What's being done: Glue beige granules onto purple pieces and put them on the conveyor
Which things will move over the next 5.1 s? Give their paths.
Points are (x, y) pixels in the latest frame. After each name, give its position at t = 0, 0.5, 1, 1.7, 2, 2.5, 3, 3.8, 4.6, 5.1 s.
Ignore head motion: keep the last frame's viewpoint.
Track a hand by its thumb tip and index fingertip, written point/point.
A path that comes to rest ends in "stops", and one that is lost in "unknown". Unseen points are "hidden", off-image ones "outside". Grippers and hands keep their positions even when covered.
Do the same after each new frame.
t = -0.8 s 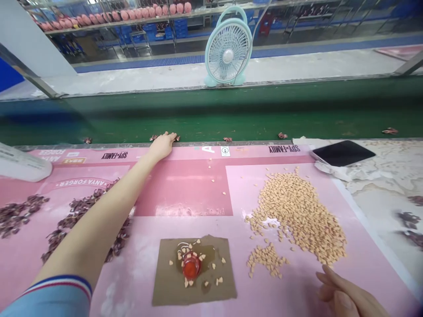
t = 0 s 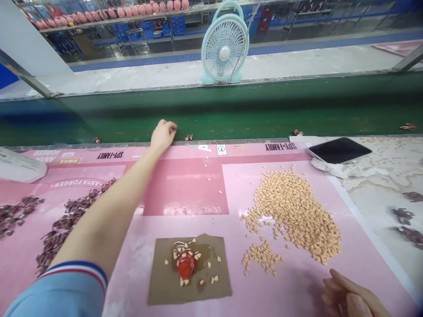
purple plastic piece: (205, 141) (134, 149) (107, 214) outside outside (131, 316) (140, 299) (159, 300) (158, 139) (181, 142)
purple plastic piece: (172, 130) (143, 147) (135, 199) stops
purple plastic piece: (97, 140) (97, 140) (97, 140) (97, 140) (97, 140) (97, 140) (97, 140) (97, 140) (97, 140) (205, 143)
beige granule: hidden hidden hidden outside outside (190, 275) (190, 274) (169, 298) hidden hidden
left hand: (184, 131)/(180, 126) (147, 149)/(149, 147) (123, 209)/(127, 205) outside (160, 315)/outside (151, 314)/(152, 309) (142, 297)/(146, 285) (153, 304)/(164, 279) (163, 133)/(164, 131) (195, 137)/(200, 137)

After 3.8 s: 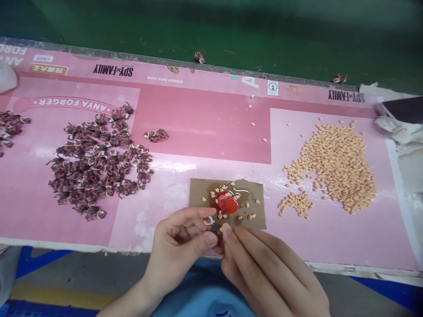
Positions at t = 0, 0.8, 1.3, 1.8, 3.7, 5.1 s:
purple plastic piece: (215, 229) (202, 28) (254, 36) (321, 46) stops
purple plastic piece: (199, 58) (199, 58) (233, 63) (238, 61) (188, 231) hidden
left hand: (219, 233)/(214, 213) (187, 45)/(184, 43) (234, 61)/(237, 64) (247, 57)/(242, 64) (178, 223)/(177, 225) (190, 224)/(201, 226)

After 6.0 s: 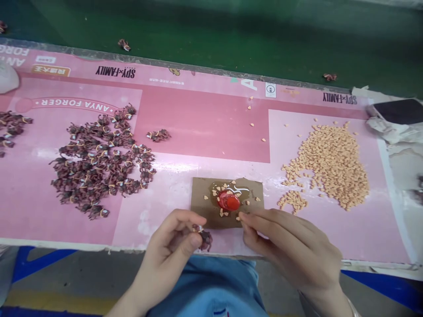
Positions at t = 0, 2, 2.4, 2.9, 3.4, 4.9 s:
purple plastic piece: (204, 238) (179, 53) (189, 49) (212, 39) stops
purple plastic piece: (124, 44) hidden (192, 37) (216, 164) (217, 252) (186, 212)
beige granule: hidden hidden hidden hidden (236, 246) (236, 202)
left hand: (195, 230)/(201, 223) (177, 51)/(173, 47) (197, 40)/(187, 45) (191, 173)/(203, 165) (232, 241)/(233, 260) (187, 215)/(187, 209)
right hand: (246, 218)/(237, 222) (340, 226)/(333, 217) (308, 212)/(307, 211) (308, 208)/(299, 212) (244, 239)/(236, 241) (251, 215)/(236, 206)

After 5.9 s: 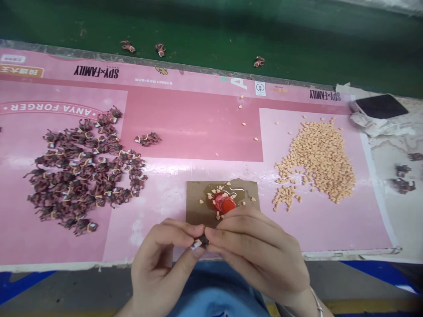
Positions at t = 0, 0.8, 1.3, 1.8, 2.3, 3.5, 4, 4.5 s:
purple plastic piece: (200, 242) (193, 52) outside (351, 58) stops
purple plastic piece: (160, 49) (160, 49) (160, 49) (240, 33) (195, 81) (130, 121) stops
beige granule: hidden hidden hidden hidden hidden (224, 234) (227, 227) (234, 208)
left hand: (199, 242)/(193, 249) (176, 83)/(170, 82) (145, 41)/(137, 31) (218, 63)/(215, 60) (181, 89)/(178, 98) (214, 231)/(227, 239) (204, 227)/(217, 230) (152, 230)/(177, 207)
right hand: (217, 243)/(203, 237) (321, 212)/(314, 194) unknown

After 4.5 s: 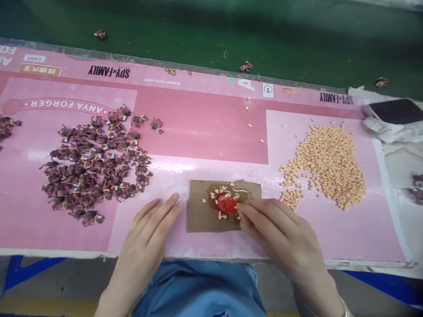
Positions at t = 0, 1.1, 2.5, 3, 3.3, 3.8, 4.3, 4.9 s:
purple plastic piece: hidden (212, 248) (190, 27) (294, 24) stops
purple plastic piece: (100, 34) (100, 34) (100, 34) (199, 11) (169, 143) (171, 216) (190, 222) (202, 244)
left hand: (154, 225)/(180, 204) (211, 248)/(214, 236) (180, 55)/(175, 47) (193, 35)/(186, 40) (172, 150)/(171, 141) (173, 218)/(180, 214) (198, 224)/(192, 221) (220, 243)/(221, 255)
right hand: (243, 211)/(236, 210) (226, 250)/(216, 243) unknown

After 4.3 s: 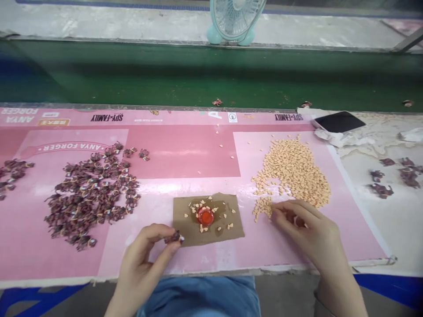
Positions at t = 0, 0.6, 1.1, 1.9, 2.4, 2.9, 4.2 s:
purple plastic piece: (174, 237) (187, 258) (186, 260) (185, 260) (175, 247) (166, 237) (189, 237)
beige granule: hidden hidden (192, 251) (190, 250) (214, 217) (212, 219) hidden
left hand: (175, 235)/(172, 234) (197, 251)/(197, 262) (186, 246)/(191, 259) (181, 245)/(188, 257) (168, 239)/(175, 237) (164, 240)/(161, 225) (174, 248)/(185, 242)
right hand: (276, 211)/(273, 214) (206, 249)/(195, 256) (198, 251)/(191, 252) (198, 245)/(193, 254) (221, 218)/(216, 223) (219, 219)/(213, 221) (195, 245)/(184, 242)

